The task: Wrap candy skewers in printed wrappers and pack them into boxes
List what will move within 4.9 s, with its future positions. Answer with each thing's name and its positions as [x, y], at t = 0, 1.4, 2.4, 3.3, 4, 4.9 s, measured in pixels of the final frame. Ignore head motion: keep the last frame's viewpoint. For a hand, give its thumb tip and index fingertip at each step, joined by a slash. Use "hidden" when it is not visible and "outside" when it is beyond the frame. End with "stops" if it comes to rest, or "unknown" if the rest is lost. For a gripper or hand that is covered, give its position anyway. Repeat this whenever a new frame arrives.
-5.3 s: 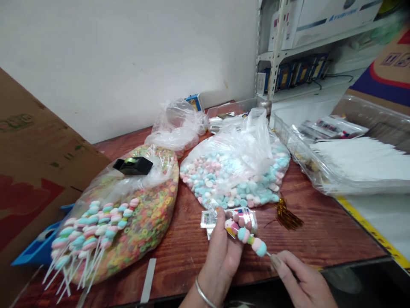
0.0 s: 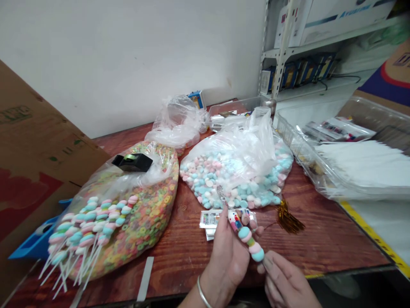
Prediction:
pastel marshmallow skewer: [247, 237] [249, 232] [251, 232] [253, 230] [249, 228] [246, 228]
clear printed wrapper: [231, 213] [235, 210] [238, 211] [241, 213] [239, 214] [233, 214]
left hand: [228, 205]/[243, 212] [232, 201]/[237, 204] [237, 207]/[250, 210] [245, 208]/[253, 210] [240, 209]/[248, 211] [234, 202]/[234, 204]
right hand: [265, 258]/[262, 278] [265, 264]/[260, 267] [265, 259]/[262, 268] [266, 255]/[264, 268] [264, 250]/[262, 263] [265, 257]/[264, 268]

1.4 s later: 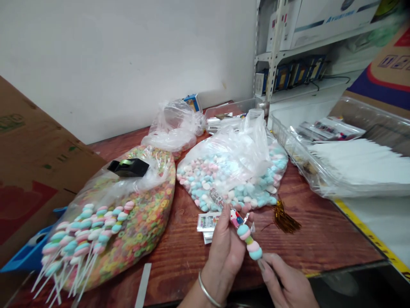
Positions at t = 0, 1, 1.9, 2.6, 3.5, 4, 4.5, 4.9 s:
left hand: [228, 204]/[233, 206] [233, 210]/[245, 212] [241, 211]/[249, 212] [236, 212]/[244, 213] [230, 205]/[230, 206] [234, 207]/[236, 203] [238, 210]/[243, 210] [238, 209]/[244, 206]
right hand: [262, 267]/[257, 269] [262, 261]/[259, 270] [263, 257]/[262, 270] [260, 252]/[259, 266] [262, 259]/[262, 270] [265, 254]/[265, 270] [272, 247]/[267, 268] [264, 256]/[262, 261]

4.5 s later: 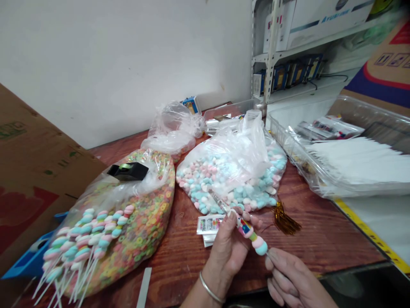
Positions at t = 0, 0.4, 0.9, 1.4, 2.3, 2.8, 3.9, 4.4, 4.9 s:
pastel marshmallow skewer: [249, 233] [248, 231] [241, 226] [241, 229] [236, 228] [232, 221] [237, 223] [231, 215] [235, 219]
left hand: [236, 213]/[241, 213] [236, 211]/[242, 208] [229, 206]/[242, 210] [235, 210]/[239, 207] [232, 212]/[236, 211] [234, 211]/[238, 212] [237, 209]/[241, 208] [243, 215]/[254, 222] [251, 227]/[260, 220]
right hand: [272, 249]/[267, 271] [264, 259]/[262, 264] [260, 254]/[257, 262] [260, 255]/[257, 263] [255, 250]/[250, 271] [250, 246]/[249, 262] [254, 240]/[249, 250] [248, 235]/[244, 245] [253, 238]/[252, 243]

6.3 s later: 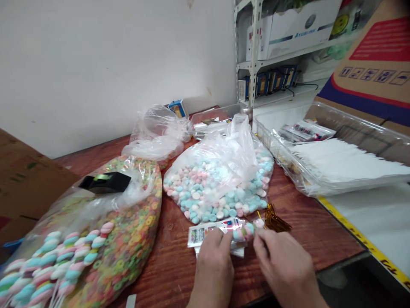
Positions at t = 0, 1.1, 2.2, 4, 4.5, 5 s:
pastel marshmallow skewer: [242, 232] [246, 217] [239, 217] outside hidden hidden
clear printed wrapper: [242, 232] [247, 215] [240, 214] outside hidden hidden
gold twist tie: [260, 217] [244, 237] [237, 237] hidden hidden hidden
left hand: [226, 243]/[235, 238] [236, 242]/[240, 225] [238, 239]/[245, 239] outside unknown
right hand: [256, 234]/[257, 237] [242, 233]/[239, 234] [242, 241]/[237, 246] unknown

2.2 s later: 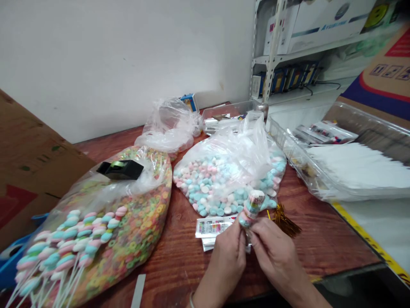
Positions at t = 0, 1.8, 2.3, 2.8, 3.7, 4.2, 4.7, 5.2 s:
pastel marshmallow skewer: [250, 212] outside hidden hidden hidden hidden hidden hidden
clear printed wrapper: [251, 210] outside hidden hidden hidden hidden hidden hidden
clear printed wrapper: hidden hidden [219, 233] [214, 228] [227, 223] [218, 229] [202, 237] [207, 226]
left hand: [248, 233]/[255, 234] outside unknown

